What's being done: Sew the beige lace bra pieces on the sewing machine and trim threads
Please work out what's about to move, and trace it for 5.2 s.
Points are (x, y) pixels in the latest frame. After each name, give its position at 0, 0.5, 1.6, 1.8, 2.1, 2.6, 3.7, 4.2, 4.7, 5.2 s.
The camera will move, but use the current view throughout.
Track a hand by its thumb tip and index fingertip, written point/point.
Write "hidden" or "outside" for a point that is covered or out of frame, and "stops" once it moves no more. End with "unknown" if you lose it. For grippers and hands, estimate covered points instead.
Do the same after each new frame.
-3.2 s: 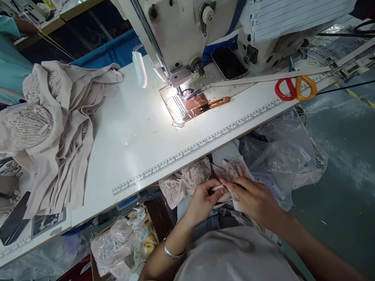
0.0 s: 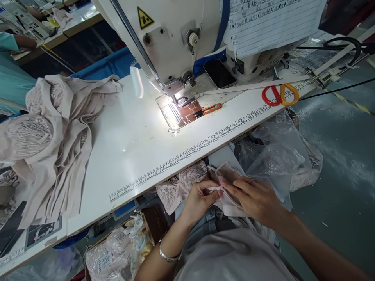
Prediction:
small dark thread snips: hidden hidden hidden hidden hidden hidden (236, 189) (244, 179) (250, 170) (238, 181)
left hand: (227, 191)/(225, 191) (228, 191)/(227, 191) (232, 194)/(228, 194) (232, 195)/(228, 193) (230, 194)/(227, 192) (231, 194)/(227, 194) (225, 191)/(225, 197) (228, 194)/(224, 201) (228, 194)/(226, 193) (227, 189)/(225, 195)
right hand: (233, 187)/(222, 182) (232, 189)/(221, 182) (228, 188)/(223, 184) (228, 188)/(223, 184) (230, 189)/(223, 183) (228, 188)/(223, 183) (225, 186)/(227, 191) (242, 166)/(240, 174) (237, 165)/(238, 173) (239, 179)/(219, 176)

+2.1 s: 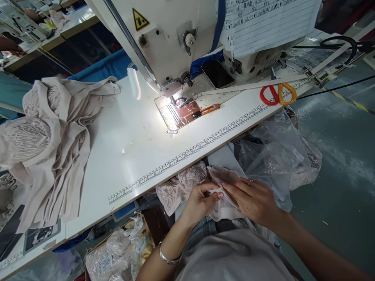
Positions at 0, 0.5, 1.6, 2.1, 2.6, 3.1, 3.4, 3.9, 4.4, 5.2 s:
small dark thread snips: hidden hidden (236, 189) (243, 179) (249, 170) (237, 182) (234, 184) stops
left hand: (229, 194)/(226, 193) (230, 194)/(226, 195) (224, 191)/(225, 197) (227, 194)/(224, 202) (227, 194)/(225, 193) (226, 189)/(225, 195) (224, 187)/(226, 192) (224, 188)/(227, 190) (223, 188)/(226, 190) (230, 190)/(225, 200)
right hand: (229, 189)/(223, 184) (227, 188)/(222, 184) (224, 187)/(226, 192) (241, 166)/(239, 174) (236, 165)/(238, 173) (239, 179)/(218, 177) (236, 180)/(214, 179) (235, 181)/(215, 178) (234, 182)/(216, 179) (232, 180)/(221, 178)

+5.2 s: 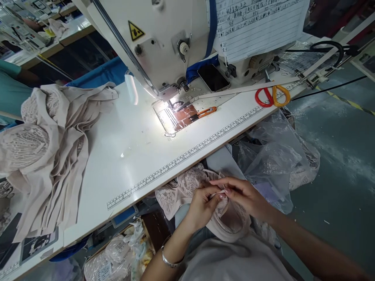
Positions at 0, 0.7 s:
left hand: (227, 192)/(223, 203) (219, 185)/(221, 190)
right hand: (230, 182)/(219, 181) (232, 183)/(211, 176)

